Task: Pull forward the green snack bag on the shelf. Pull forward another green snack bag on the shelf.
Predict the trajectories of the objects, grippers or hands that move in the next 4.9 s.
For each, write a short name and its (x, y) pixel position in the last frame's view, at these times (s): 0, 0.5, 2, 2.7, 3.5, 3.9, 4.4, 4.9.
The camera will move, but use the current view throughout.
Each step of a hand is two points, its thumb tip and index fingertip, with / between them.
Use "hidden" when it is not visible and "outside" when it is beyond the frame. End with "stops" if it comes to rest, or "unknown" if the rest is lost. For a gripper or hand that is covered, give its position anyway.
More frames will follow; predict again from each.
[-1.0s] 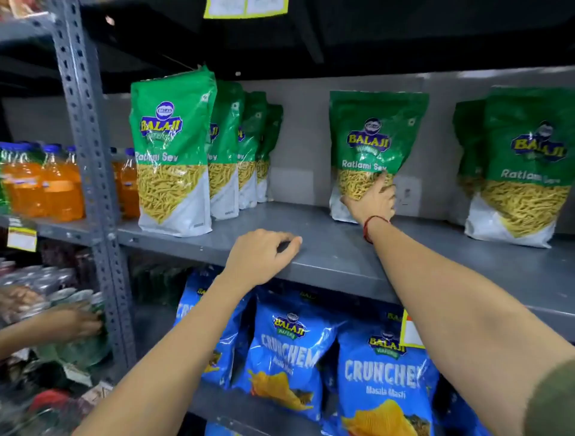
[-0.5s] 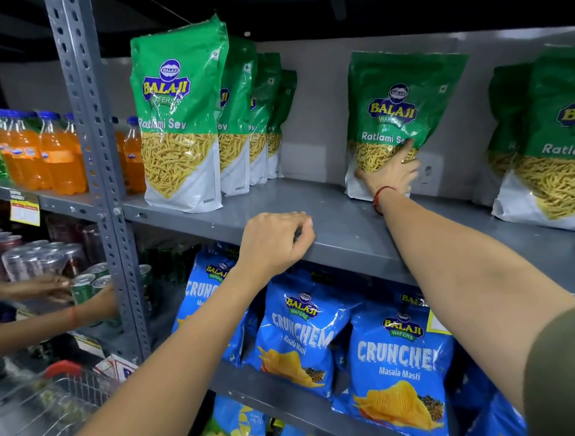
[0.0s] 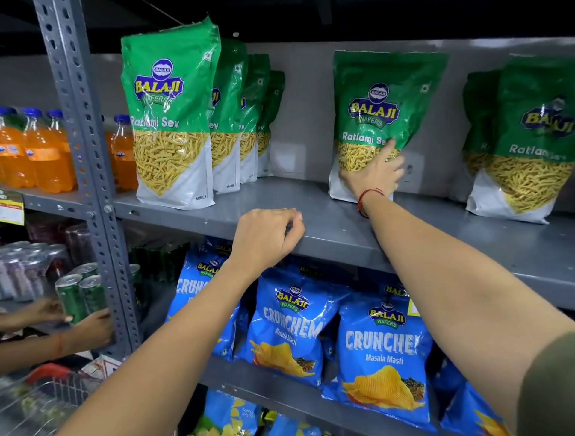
green Balaji Ratlami Sev bag: (377, 124) (371, 120) (368, 118) (364, 125) stops
green Balaji Ratlami Sev bag: (530, 140) (530, 140) (530, 140) (553, 138) (533, 136) (539, 137) (569, 134) outside
left hand: (297, 212)/(292, 225) (296, 214)/(288, 227) (292, 215)/(287, 227) (524, 254)/(498, 235) (541, 250)/(495, 269) (545, 250)/(495, 267) (546, 253)/(495, 271) (524, 253)/(496, 274)
right hand: (339, 166)/(395, 141) (328, 173)/(394, 140) (354, 191)/(397, 167) (521, 180)/(560, 166) (491, 186)/(566, 152) (497, 186)/(571, 153) (526, 200)/outside outside

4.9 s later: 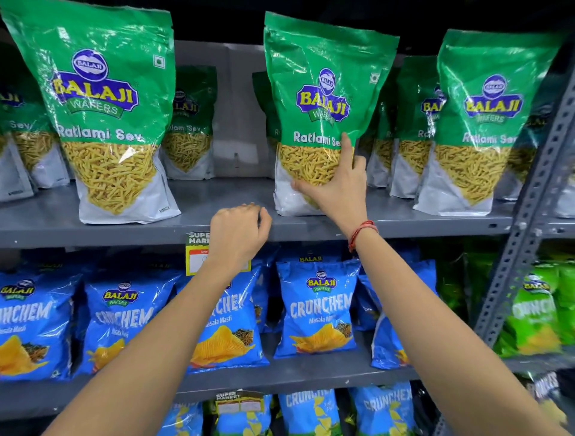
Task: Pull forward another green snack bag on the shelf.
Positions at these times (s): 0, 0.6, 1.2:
green Balaji Ratlami Sev bag: (322, 115) (341, 116) (325, 117)
right hand: (292, 180)/(343, 134) (314, 184)/(362, 133) (300, 168)/(350, 129)

